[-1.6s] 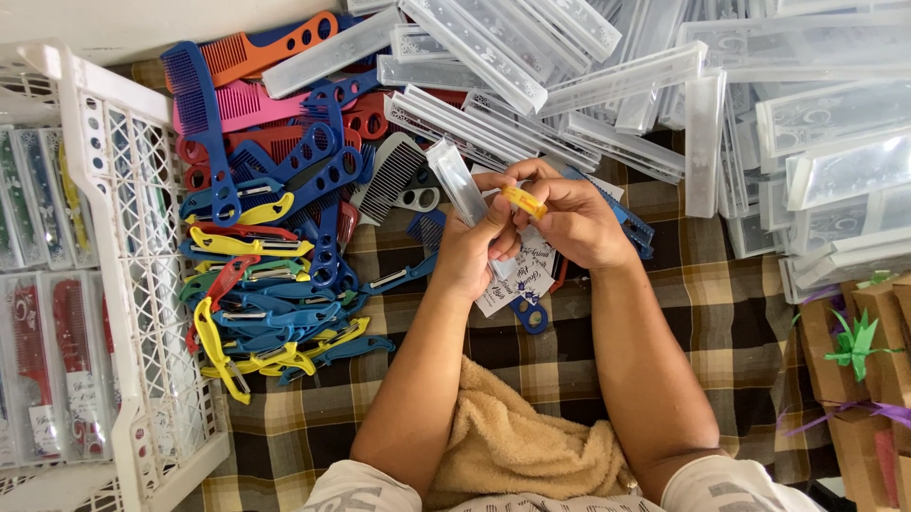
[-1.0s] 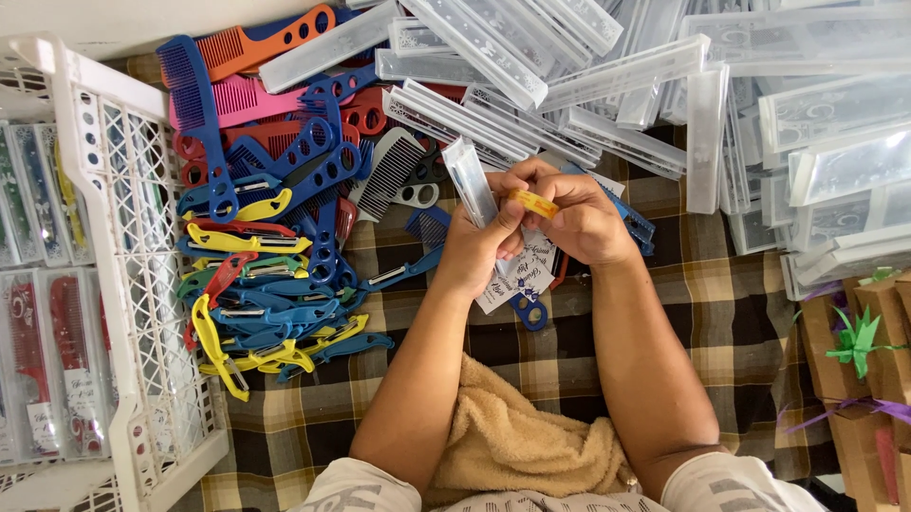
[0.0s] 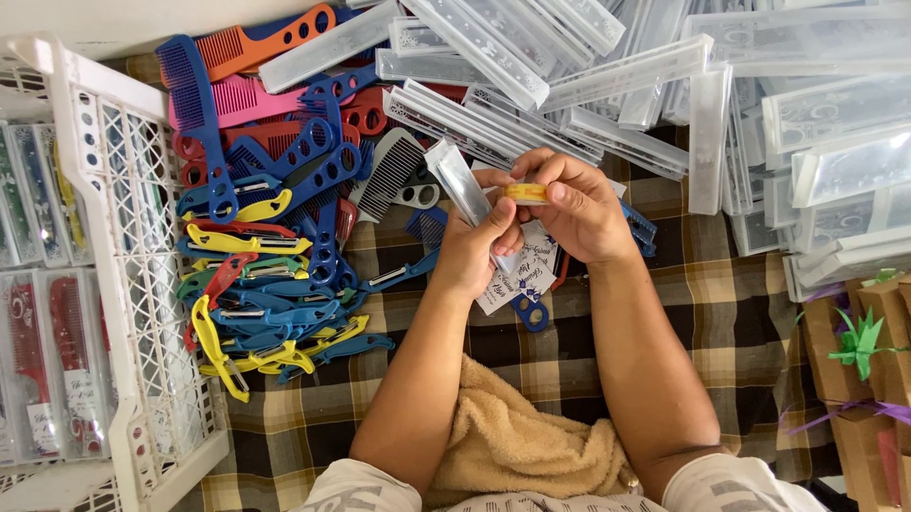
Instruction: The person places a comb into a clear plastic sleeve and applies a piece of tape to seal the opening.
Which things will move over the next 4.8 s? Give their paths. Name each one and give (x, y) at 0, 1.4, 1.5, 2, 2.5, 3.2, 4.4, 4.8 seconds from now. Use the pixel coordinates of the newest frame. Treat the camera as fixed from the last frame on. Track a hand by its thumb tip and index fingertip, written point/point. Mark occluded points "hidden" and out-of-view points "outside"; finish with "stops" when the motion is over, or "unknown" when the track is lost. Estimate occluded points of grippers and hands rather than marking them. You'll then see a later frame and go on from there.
left hand: (506, 198)/(506, 177) (525, 215)/(525, 199) (519, 212)/(520, 197) (505, 195)/(511, 174) (477, 182)/(494, 168) (505, 197)/(513, 178) (484, 186)/(499, 173) (485, 187)/(498, 174)
right hand: (553, 189)/(543, 196) (580, 178)/(557, 178) (584, 152)/(569, 177) (537, 200)/(534, 187) (527, 210)/(516, 191) (532, 239)/(534, 220) (526, 220)/(519, 209) (526, 216)/(516, 209)

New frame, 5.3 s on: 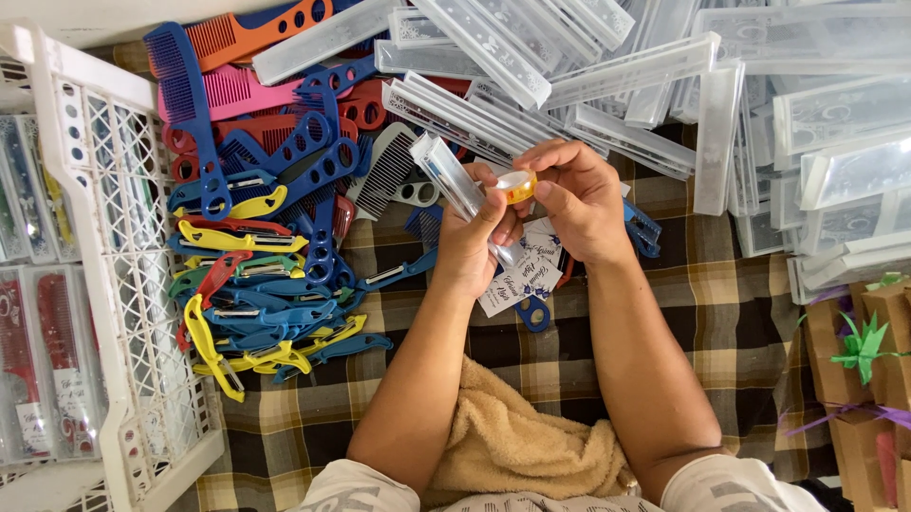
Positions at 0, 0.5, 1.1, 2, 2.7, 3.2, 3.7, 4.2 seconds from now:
small yellow tape roll: (515, 186) (510, 177) (495, 185) stops
left hand: (494, 191)/(491, 174) (500, 194)/(486, 181) (502, 195)/(498, 157) (504, 194)/(502, 158) (507, 196)/(500, 155) (519, 205)/(508, 163) (494, 193)/(503, 161) (506, 195)/(499, 160)
right hand: (541, 184)/(536, 165) (527, 183)/(535, 179) (521, 184)/(527, 181) (510, 192)/(517, 191) (517, 198)/(520, 193) (517, 201)/(526, 198) (528, 195)/(530, 199) (522, 196)/(526, 186)

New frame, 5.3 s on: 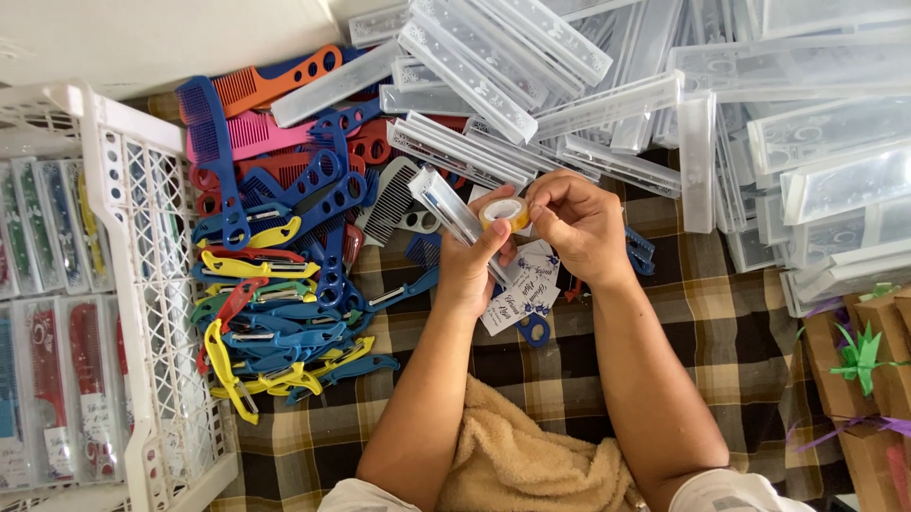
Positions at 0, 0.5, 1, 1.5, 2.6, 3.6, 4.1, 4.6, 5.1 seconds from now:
clear plastic sleeve with blue comb: (461, 223) (453, 225) (470, 234) (492, 241) (454, 215) (451, 222) (446, 217) (450, 219) (453, 220)
small yellow tape roll: (504, 215) (516, 211) (518, 228) (518, 238) (493, 244) (496, 237) (484, 252) (487, 261) (490, 261)
blue utility knife: (639, 246) hidden hidden hidden (603, 217) (525, 198) (561, 225) (551, 235) (555, 233)
left hand: (505, 221)/(502, 187) (502, 219)/(489, 194) (547, 236)/(526, 216) (537, 238)/(540, 221) (481, 217)/(479, 216) (479, 211)/(477, 214) (474, 217)/(476, 218) (481, 227)/(485, 226) (485, 229)/(489, 227)
right hand: (530, 209)/(535, 213) (538, 207)/(546, 209) (544, 227)/(547, 231) (550, 235)/(556, 242) (619, 245)/(621, 229) (505, 239)/(512, 223) (545, 223)/(550, 229) (541, 245)/(561, 231) (543, 244)/(564, 229)

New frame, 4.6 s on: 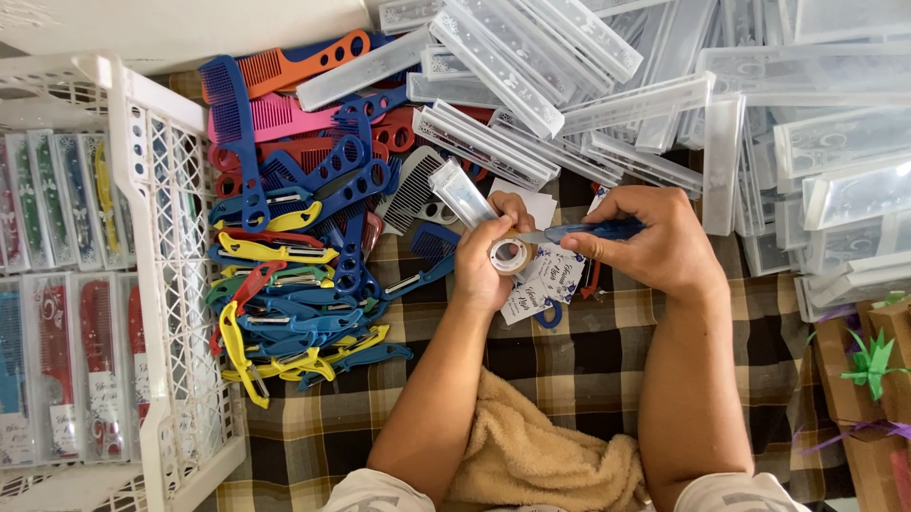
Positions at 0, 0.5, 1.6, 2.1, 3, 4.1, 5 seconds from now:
clear plastic sleeve with blue comb: (474, 210) (478, 211) (479, 210) (480, 211) (473, 210) (490, 245) (528, 273)
small yellow tape roll: (510, 255) (513, 255) (514, 254) (515, 255) (513, 244) (557, 275) (557, 275)
blue utility knife: (581, 232) (584, 230) (587, 230) (588, 231) (634, 193) (664, 206) (664, 206)
left hand: (506, 220)/(509, 220) (511, 223)/(514, 220) (514, 225)/(515, 222) (513, 223)/(516, 222) (498, 208)/(504, 205) (532, 217)/(526, 214) (548, 233)/(546, 233)
right hand: (569, 241)/(589, 228) (570, 240)/(592, 227) (570, 238)/(593, 229) (571, 238)/(593, 229) (618, 195)/(643, 189) (561, 222)/(558, 212) (562, 234)/(569, 221)

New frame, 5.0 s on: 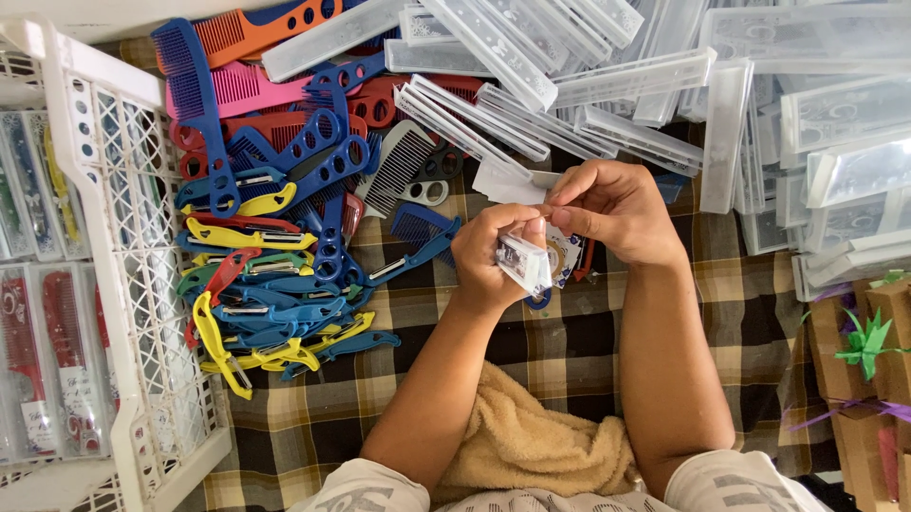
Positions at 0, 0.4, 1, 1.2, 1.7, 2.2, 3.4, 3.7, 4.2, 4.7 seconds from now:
clear plastic sleeve with blue comb: (521, 260) (523, 260) (474, 201) (480, 200) (482, 199) (485, 195) (500, 189) (497, 185) (468, 193) (488, 179)
small piece of clear tape: (547, 210) (547, 210) (543, 196) (535, 195) (534, 189) (533, 183) (533, 178) (538, 179) (514, 186) (537, 168)
left hand: (542, 217)/(540, 217) (542, 218)/(543, 218) (512, 190)/(511, 186) (518, 193)/(517, 188) (523, 193)/(522, 188) (526, 194)/(521, 181) (483, 175)/(503, 178) (478, 172)/(503, 169) (437, 188)/(443, 163) (467, 179)/(478, 169)
right hand: (556, 216)/(563, 203) (553, 217)/(564, 203) (546, 205)/(557, 184) (526, 207)/(535, 194) (530, 196)/(540, 190) (538, 191)/(540, 189) (541, 174)/(543, 172) (544, 168)/(549, 167) (517, 179)/(523, 175) (550, 160)/(553, 157)

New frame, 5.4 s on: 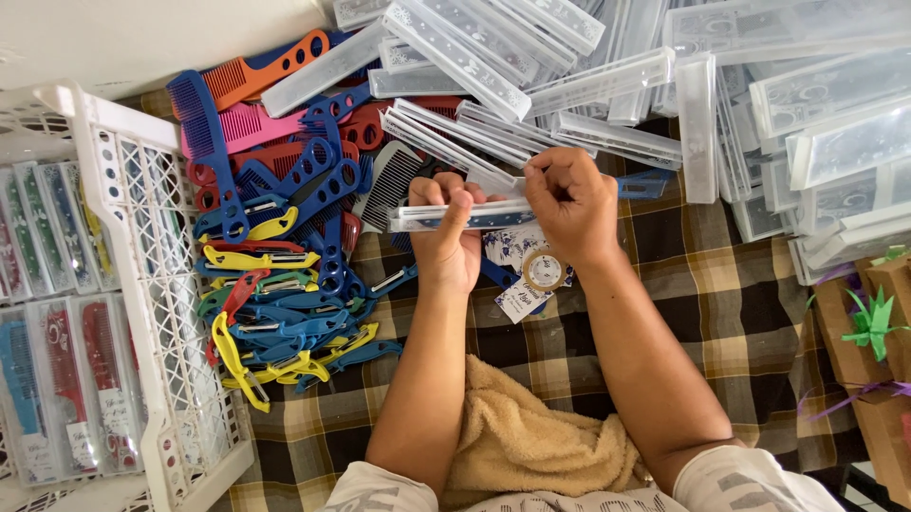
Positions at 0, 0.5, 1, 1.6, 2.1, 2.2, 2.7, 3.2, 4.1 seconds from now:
clear plastic sleeve with blue comb: (477, 215) (486, 214) (507, 176) (486, 187) (485, 195) (486, 196) (485, 200) (476, 203) (480, 209)
small piece of clear tape: (524, 175) (535, 166) (570, 151) (544, 166) (547, 164) (547, 165) (548, 164) (502, 194) (494, 202)
left hand: (465, 196)/(436, 206) (432, 208)/(416, 222) (510, 202)/(487, 167) (490, 191)/(471, 176) (479, 189)/(468, 183) (481, 190)/(466, 186) (481, 198)/(450, 195) (484, 197)/(454, 203) (495, 201)/(463, 207)
right hand: (531, 167)/(532, 165) (545, 160)/(545, 158) (578, 146)/(578, 146) (552, 157)/(555, 156) (555, 157)/(558, 154) (556, 155)/(559, 153) (555, 153)/(555, 155) (511, 177)/(511, 185) (502, 195)/(502, 198)

